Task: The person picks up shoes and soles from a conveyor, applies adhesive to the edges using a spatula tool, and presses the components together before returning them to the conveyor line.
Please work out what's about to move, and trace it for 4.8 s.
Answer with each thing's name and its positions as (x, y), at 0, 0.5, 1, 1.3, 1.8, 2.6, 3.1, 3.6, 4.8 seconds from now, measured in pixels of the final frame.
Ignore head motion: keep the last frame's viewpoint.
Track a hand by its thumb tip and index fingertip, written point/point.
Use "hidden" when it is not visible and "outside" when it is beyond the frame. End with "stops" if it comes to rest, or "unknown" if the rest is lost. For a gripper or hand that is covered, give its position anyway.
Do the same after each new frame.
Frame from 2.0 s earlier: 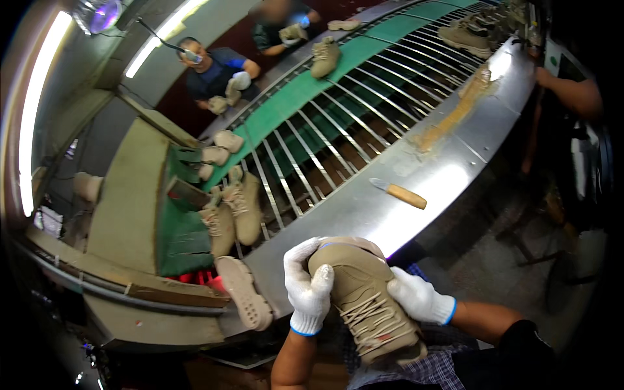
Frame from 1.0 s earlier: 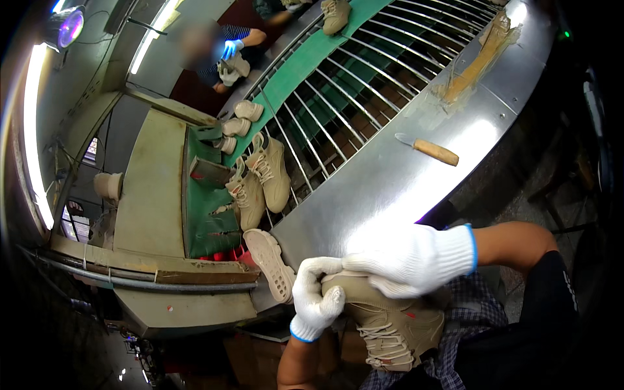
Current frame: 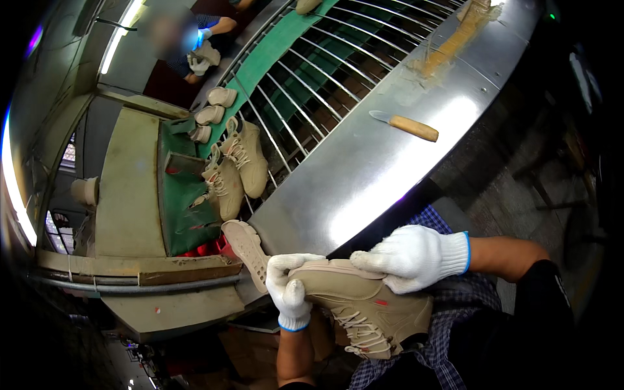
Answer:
khaki lace-up shoe with beige sole: (363, 304) (363, 302) (425, 249) (400, 271) (405, 269) (405, 272) (406, 281) (392, 278) (385, 246)
left hand: (301, 283)/(295, 260) (304, 255)/(313, 241) (399, 278)/(378, 257) (373, 240)/(351, 236) (369, 220)/(374, 201) (389, 266)/(374, 236) (380, 267)/(376, 224) (367, 255)/(363, 239) (293, 205)/(326, 208)
right hand: (386, 273)/(355, 254) (360, 293)/(326, 250) (431, 175)/(412, 157) (386, 229)/(373, 194) (394, 229)/(377, 187) (405, 231)/(387, 198) (405, 235)/(394, 193) (386, 235)/(369, 172) (427, 294)/(411, 235)

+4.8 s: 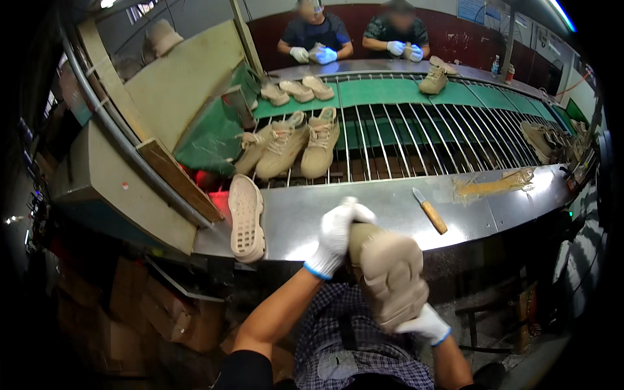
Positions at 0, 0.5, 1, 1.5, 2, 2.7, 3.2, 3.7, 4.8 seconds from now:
khaki lace-up shoe with beige sole: (388, 275) (380, 291) (383, 281) (380, 280) (381, 291) (351, 207) (365, 205) stops
wooden-handled spatula knife: (430, 212) (430, 212) (430, 212) (430, 212) (430, 212) (445, 206) (454, 202) (371, 203) (367, 214)
left hand: (352, 203)/(368, 222) (370, 271)/(378, 255) (383, 326)/(377, 293) (379, 318)/(369, 290) (379, 326)/(363, 292) (306, 193)/(300, 184) (354, 248)/(324, 225) (360, 219)/(346, 194) (361, 238)/(344, 195)
right hand: (397, 329)/(394, 285) (379, 315)/(387, 259) (386, 326)/(397, 285) (385, 317)/(391, 276) (386, 321)/(391, 274) (392, 190)/(391, 176) (460, 207)/(460, 200) (374, 212)/(389, 208) (369, 225)/(382, 220)

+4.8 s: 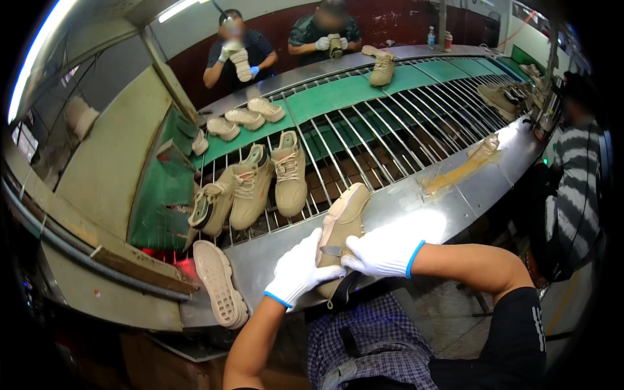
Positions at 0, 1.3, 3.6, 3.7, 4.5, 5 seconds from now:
khaki lace-up shoe with beige sole: (341, 239) (325, 257) (329, 261) (329, 261) (328, 265) (318, 266)
wooden-handled spatula knife: (343, 253) (398, 221) (361, 254) (365, 251) (367, 238) (360, 248)
left hand: (344, 272)/(314, 230) (296, 297)/(268, 263) (322, 272)/(311, 237) (327, 265)/(308, 229) (338, 269)/(323, 226) (348, 265)/(331, 218)
right hand: (349, 260)/(361, 249) (392, 230)/(388, 225) (357, 270)/(369, 261) (364, 261)/(373, 252) (365, 249)/(368, 248) (358, 255)/(362, 266)

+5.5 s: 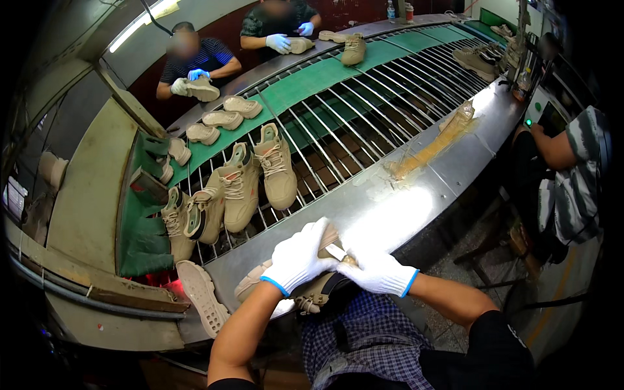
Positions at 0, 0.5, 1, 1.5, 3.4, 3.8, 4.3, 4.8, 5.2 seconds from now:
khaki lace-up shoe with beige sole: (308, 269) (307, 272) (294, 277) (296, 274) (339, 308) (335, 311) (322, 314) (362, 146) (365, 117)
wooden-handled spatula knife: (345, 258) (344, 263) (362, 262) (392, 195) stops
left hand: (337, 264)/(323, 220) (333, 261)/(321, 220) (334, 277)/(330, 240) (333, 301)/(338, 289) (355, 353)/(363, 348) (353, 353)/(361, 350) (334, 352)/(338, 351) (282, 297)/(259, 286) (274, 291)/(262, 284)
right hand: (340, 267)/(350, 262) (338, 269)/(351, 267) (364, 265)/(380, 250) (328, 233)/(323, 238) (361, 284)/(348, 273) (332, 288)/(328, 266) (353, 333)/(345, 295) (401, 143)/(378, 147) (312, 169)/(316, 135)

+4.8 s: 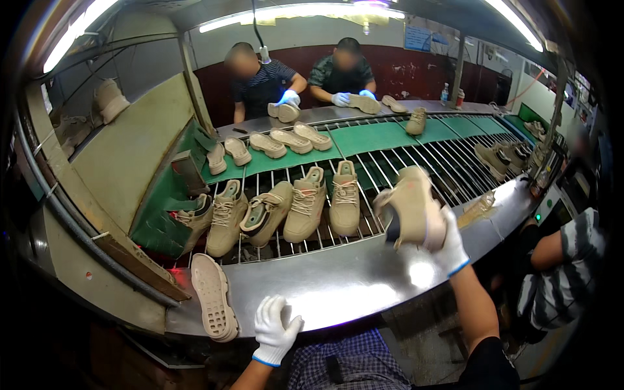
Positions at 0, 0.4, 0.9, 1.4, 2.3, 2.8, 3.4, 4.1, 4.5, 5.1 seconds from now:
khaki lace-up shoe with beige sole: (413, 209) (418, 186) (418, 186) (418, 186) hidden hidden hidden hidden hidden hidden
khaki lace-up shoe upper: (344, 199) (344, 199) (349, 199) (376, 287) (384, 344) (387, 341) (379, 358) (354, 366) (354, 367) (363, 360)
beige rubber sole: (214, 296) (214, 296) (214, 296) (214, 296) (214, 296) (245, 300) (347, 344) (338, 331) stops
left hand: (302, 319)/(287, 302) (295, 312)/(286, 302) (292, 313)/(283, 301) (318, 308)/(295, 285) (300, 261)/(301, 247) (245, 262)/(247, 254) (349, 325)/(361, 310) (320, 329)/(327, 315) (323, 333)/(328, 319) (329, 332)/(334, 319)
right hand: (446, 213)/(424, 214) (363, 217)/(373, 189) (349, 198)/(354, 196) (370, 278)/(385, 279) (392, 319)/(375, 325) (394, 314)/(373, 319) (389, 344)/(365, 351) (369, 350)/(346, 354) (367, 355)/(346, 355) (363, 353)/(338, 358)

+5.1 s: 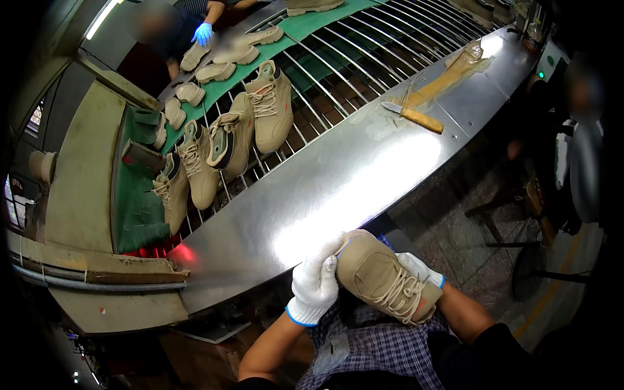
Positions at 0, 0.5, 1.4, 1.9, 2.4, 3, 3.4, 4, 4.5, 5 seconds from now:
khaki lace-up shoe upper: (386, 279) (366, 274) (307, 330) (300, 323) (299, 330) (291, 332) (291, 330) (310, 321) (331, 308) (314, 320)
beige rubber sole: (353, 244) (333, 220) (303, 258) (286, 277) (286, 289) (279, 289) (274, 291) (290, 276) (305, 262) (279, 298)
left hand: (332, 256)/(334, 236) (328, 260)/(301, 222) (248, 292)/(244, 272) (246, 281)/(254, 263) (235, 293)/(241, 268) (228, 294)/(233, 277) (225, 293)/(231, 274) (251, 248)/(256, 234) (316, 277)/(289, 261) (280, 259)/(294, 250)
right hand: (387, 261)/(365, 273) (377, 247)/(353, 260) (263, 279)/(258, 266) (332, 292)/(306, 274) (322, 300)/(290, 281) (311, 298)/(281, 277) (315, 310)/(283, 285) (284, 294)/(261, 247) (316, 248)/(311, 213) (308, 294)/(292, 240)

